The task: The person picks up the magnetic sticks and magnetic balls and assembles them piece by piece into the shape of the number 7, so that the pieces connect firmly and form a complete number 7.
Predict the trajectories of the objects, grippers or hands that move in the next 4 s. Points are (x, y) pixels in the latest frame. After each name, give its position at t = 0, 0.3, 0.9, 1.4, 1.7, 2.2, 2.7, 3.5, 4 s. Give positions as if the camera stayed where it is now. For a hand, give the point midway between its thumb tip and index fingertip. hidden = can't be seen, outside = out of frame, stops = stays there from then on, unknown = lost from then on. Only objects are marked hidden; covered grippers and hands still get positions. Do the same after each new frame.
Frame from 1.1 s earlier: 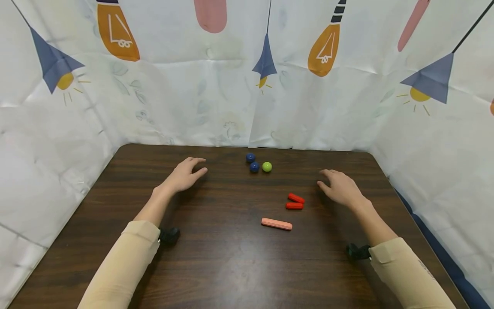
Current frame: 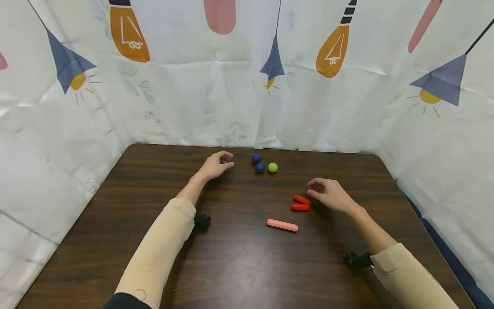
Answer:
blue magnetic ball: (256, 159) (256, 159) (256, 159) (256, 159) (257, 158) (257, 158) (250, 161) (245, 170) (245, 177)
left hand: (224, 160) (231, 159) (242, 156) (248, 155) (249, 155) (249, 156) (243, 159) (238, 170) (238, 177)

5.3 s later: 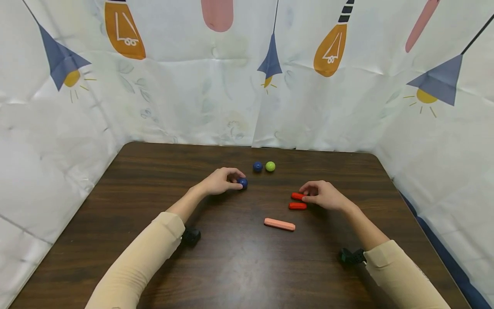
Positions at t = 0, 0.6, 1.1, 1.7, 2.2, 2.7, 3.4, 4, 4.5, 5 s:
short red magnetic stick: (299, 197) (299, 196) (298, 191) (292, 188) (287, 188) (282, 187) (274, 188) (268, 185) (264, 184) (260, 184)
right hand: (295, 198) (297, 198) (294, 194) (288, 191) (282, 190) (278, 189) (270, 191) (264, 187) (258, 185) (254, 185)

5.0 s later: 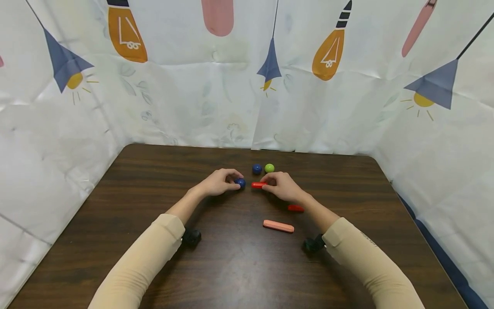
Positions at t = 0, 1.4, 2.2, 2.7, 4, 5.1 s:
right hand: (254, 186) (248, 185) (248, 185) (248, 184) (250, 169) (247, 173)

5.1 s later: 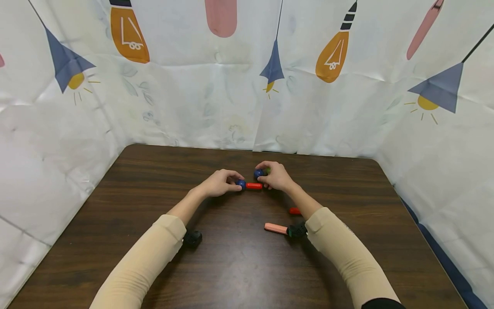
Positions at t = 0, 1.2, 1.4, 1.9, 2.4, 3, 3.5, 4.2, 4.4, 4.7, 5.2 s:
blue magnetic ball: (259, 174) (262, 175) (263, 177) (267, 179) (271, 183) (269, 186) stops
right hand: (249, 174) (253, 175) (254, 176) (259, 179) (262, 183) stops

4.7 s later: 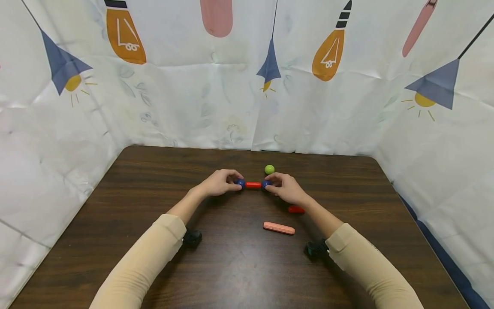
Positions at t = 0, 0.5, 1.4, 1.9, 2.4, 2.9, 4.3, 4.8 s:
right hand: (258, 185) (258, 185) (256, 184) (260, 185) (268, 190) (276, 196) (292, 211) (284, 209)

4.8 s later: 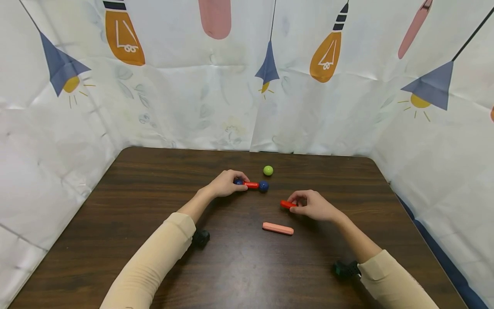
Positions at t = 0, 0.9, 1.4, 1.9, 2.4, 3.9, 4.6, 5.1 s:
short red magnetic stick: (289, 204) (263, 211) (255, 213) (249, 217) (247, 222) stops
right hand: (283, 209) (258, 214) (250, 215) (244, 219) (241, 226) (260, 223) (269, 231) (271, 233)

